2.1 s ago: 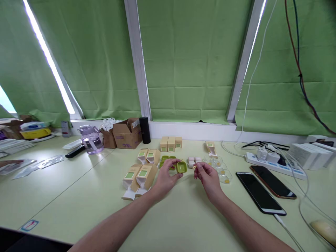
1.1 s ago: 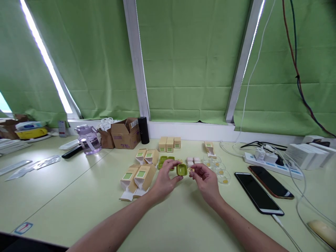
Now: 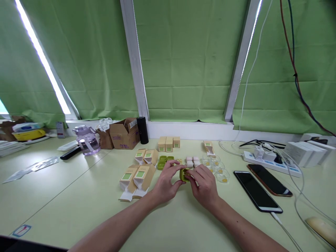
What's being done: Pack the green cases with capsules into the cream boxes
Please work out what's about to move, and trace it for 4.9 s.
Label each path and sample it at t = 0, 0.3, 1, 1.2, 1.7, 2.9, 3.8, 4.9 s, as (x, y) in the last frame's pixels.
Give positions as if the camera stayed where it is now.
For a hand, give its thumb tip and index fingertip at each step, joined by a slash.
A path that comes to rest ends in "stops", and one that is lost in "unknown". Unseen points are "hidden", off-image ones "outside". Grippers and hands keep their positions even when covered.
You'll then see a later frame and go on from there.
left hand: (184, 180)/(187, 168) (184, 181)/(188, 168) (184, 181)/(188, 168) (180, 177)/(186, 166) (184, 178)/(187, 167) (183, 170)/(181, 173) stops
right hand: (190, 174)/(186, 175) (189, 174)/(186, 177) (189, 175)/(185, 177) (190, 178)/(183, 170) (190, 179)/(184, 165) (191, 178)/(186, 166) stops

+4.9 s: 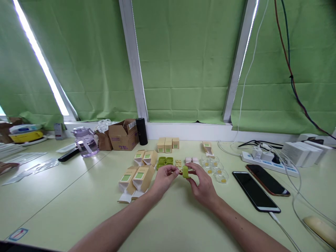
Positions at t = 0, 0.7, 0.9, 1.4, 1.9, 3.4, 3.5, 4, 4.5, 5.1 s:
green square case lid: (185, 172) (186, 170) (186, 170) (185, 172) (185, 172) (186, 168) (187, 167) (187, 168) (185, 175) (177, 165)
small cream ring pin: (181, 172) hidden hidden hidden hidden hidden hidden (184, 174) (183, 175) (173, 164)
left hand: (182, 170)/(179, 173) (175, 168)/(175, 162) (181, 177)/(182, 163) (182, 177)/(184, 167) (182, 177)/(183, 167) (178, 175)/(181, 163) (177, 175)/(181, 163) (179, 178)/(183, 164) (183, 181)/(186, 166) (179, 171)/(177, 160)
right hand: (190, 177)/(186, 165) (191, 176)/(187, 163) (191, 177)/(186, 164) (190, 178)/(184, 171) (189, 178)/(183, 171) (190, 175)/(186, 168) (191, 173)/(188, 167) (191, 168)/(190, 174) (189, 169)/(190, 179) (204, 160)/(201, 170)

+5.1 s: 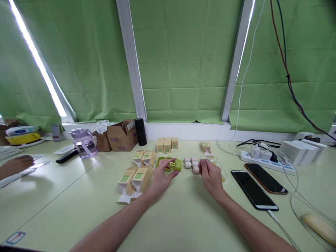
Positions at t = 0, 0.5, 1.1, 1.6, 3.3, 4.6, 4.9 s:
green square case lid: (176, 165) (172, 160) (173, 162) (172, 162) (177, 166) (180, 172) (181, 173)
small cream ring pin: (172, 165) (167, 160) (167, 162) (167, 164) (171, 167) (175, 171) (175, 172)
white capsule: (196, 170) (195, 169) (195, 169) (194, 167) hidden (186, 172) (186, 173)
left hand: (178, 171)/(176, 160) (172, 165)/(170, 155) (175, 170)/(171, 158) (175, 169)/(171, 157) (179, 174)/(176, 161) (180, 181)/(182, 167) (180, 180)/(182, 167)
right hand: (202, 160)/(200, 170) (201, 172)/(196, 167) (201, 171)/(197, 169) (195, 168)/(194, 164) unknown

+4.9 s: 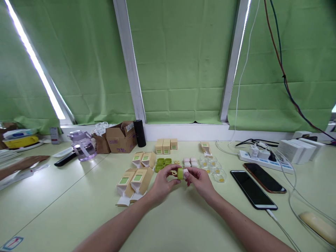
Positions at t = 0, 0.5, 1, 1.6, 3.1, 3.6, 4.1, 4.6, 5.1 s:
left hand: (179, 181)/(181, 168) (179, 181)/(181, 169) (181, 179)/(181, 167) (181, 179)/(181, 166) (182, 174)/(185, 166) (183, 173)/(183, 165) (184, 175)/(184, 165) stops

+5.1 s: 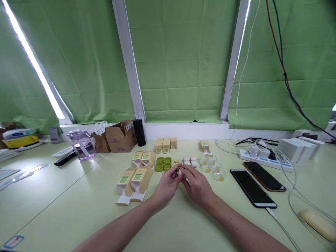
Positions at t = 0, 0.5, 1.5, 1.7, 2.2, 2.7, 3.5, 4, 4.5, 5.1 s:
green square case lid: (178, 172) (179, 171) (183, 168) (183, 166) (183, 171) (182, 172) (181, 171) (174, 164) (174, 163) (171, 161)
white capsule: (181, 174) (181, 172) (186, 165) (187, 163) hidden hidden hidden (178, 167) (177, 166) (175, 164)
clear cup with yellow label: (219, 176) (219, 176) (219, 176) (219, 176) (219, 176) (219, 176) (219, 176) (217, 175) (214, 174) (185, 176)
left hand: (185, 175)/(184, 165) (185, 174)/(184, 164) (177, 167)/(177, 161) (177, 171)/(177, 161) (178, 176)/(184, 167) (180, 176)/(181, 167) (182, 175)/(182, 166) (174, 163)/(178, 170) (172, 162)/(176, 169) (171, 161)/(174, 167)
right hand: (183, 177)/(178, 170) (184, 176)/(178, 168) (186, 170)/(187, 163) (188, 166)/(188, 163) (188, 165)/(185, 169) (190, 165)/(186, 173) (188, 166)/(187, 177) (204, 170)/(200, 170) (224, 176)/(221, 179) (191, 180)/(186, 175)

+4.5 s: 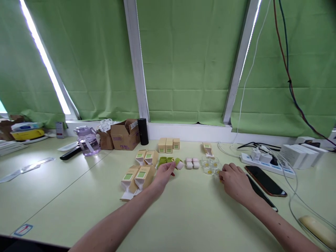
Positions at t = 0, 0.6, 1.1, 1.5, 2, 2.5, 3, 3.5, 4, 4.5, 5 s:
green square case lid: (177, 162) (175, 160) (175, 160) (175, 160) (175, 161) (177, 163) (179, 164) (181, 166) (181, 167) (183, 167) (184, 169)
small cream ring pin: hidden hidden hidden (171, 159) (172, 159) (173, 159) (174, 161) (177, 163) hidden hidden hidden
white capsule: (181, 165) (178, 163) (178, 163) (178, 163) (178, 164) (180, 165) (181, 167) (183, 170) (184, 171) (186, 172) (186, 174)
clear cup with yellow label: (217, 175) (188, 175) (187, 175) (195, 171) (193, 172) (187, 174) stops
left hand: (176, 161)/(179, 168) (175, 160)/(177, 167) (174, 159)/(177, 165) (173, 160)/(177, 165) (175, 160)/(177, 167) (177, 162)/(178, 169) (179, 163)/(178, 171) (182, 165)/(181, 173) (183, 166)/(182, 173) (185, 168)/(184, 172) (185, 170)/(186, 170)
right hand: (226, 178)/(223, 181) (193, 180)/(188, 175) (188, 177)/(188, 168) (199, 164)/(191, 166) (194, 168)/(191, 164) (189, 172)/(189, 167) (189, 173)/(190, 166) (189, 174)/(189, 165) (189, 175)/(189, 166) (189, 175)/(187, 167) (187, 177)/(187, 167)

